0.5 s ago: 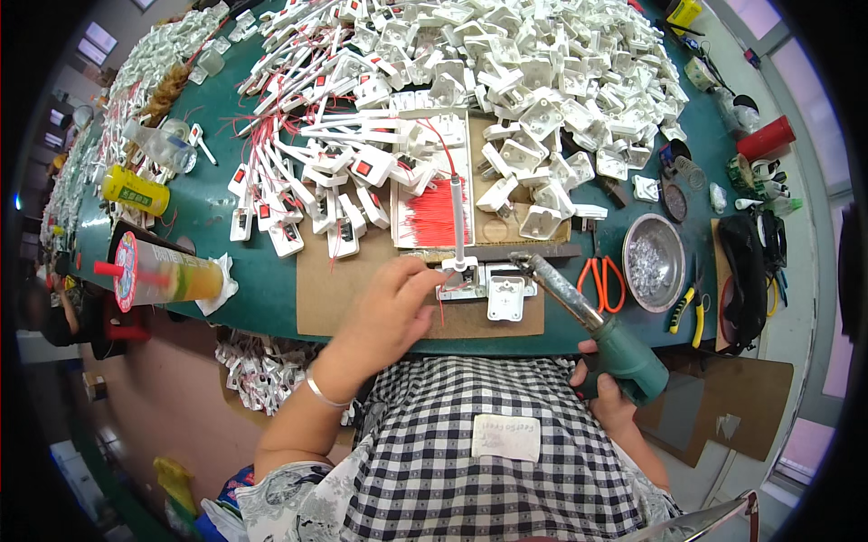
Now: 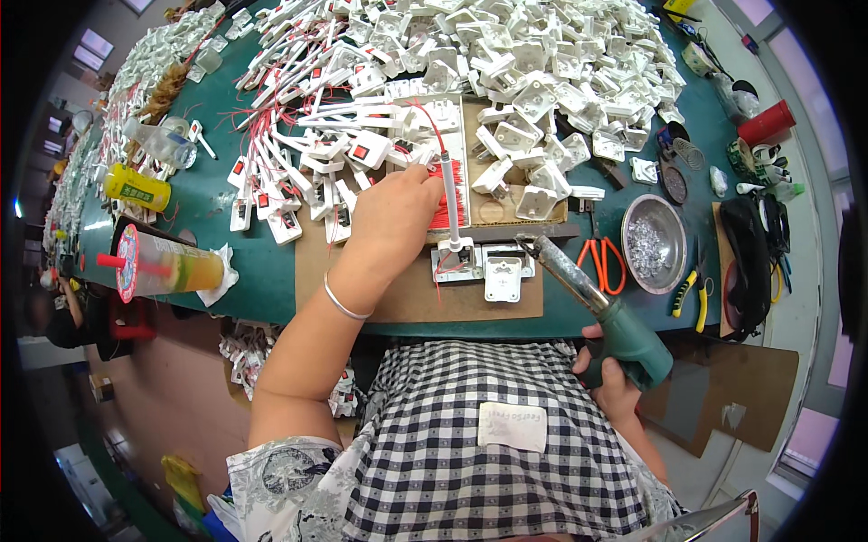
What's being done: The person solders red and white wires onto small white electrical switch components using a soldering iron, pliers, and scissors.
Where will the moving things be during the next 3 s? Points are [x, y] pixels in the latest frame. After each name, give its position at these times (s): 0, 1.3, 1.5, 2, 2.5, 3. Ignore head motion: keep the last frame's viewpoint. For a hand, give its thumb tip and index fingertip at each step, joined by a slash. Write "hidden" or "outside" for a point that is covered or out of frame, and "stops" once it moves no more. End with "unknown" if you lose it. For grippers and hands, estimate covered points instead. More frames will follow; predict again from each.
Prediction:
green-handled soldering iron: [612, 318] [562, 341] [559, 340] [558, 339] [566, 341] [575, 341]
left hand: [428, 202]/[426, 197] [454, 281]/[454, 274] stops
right hand: [604, 361]/[600, 320] [555, 355]/[562, 345] [553, 356]/[560, 344] [553, 360]/[563, 342] [557, 367]/[567, 338] [565, 353]/[567, 351]

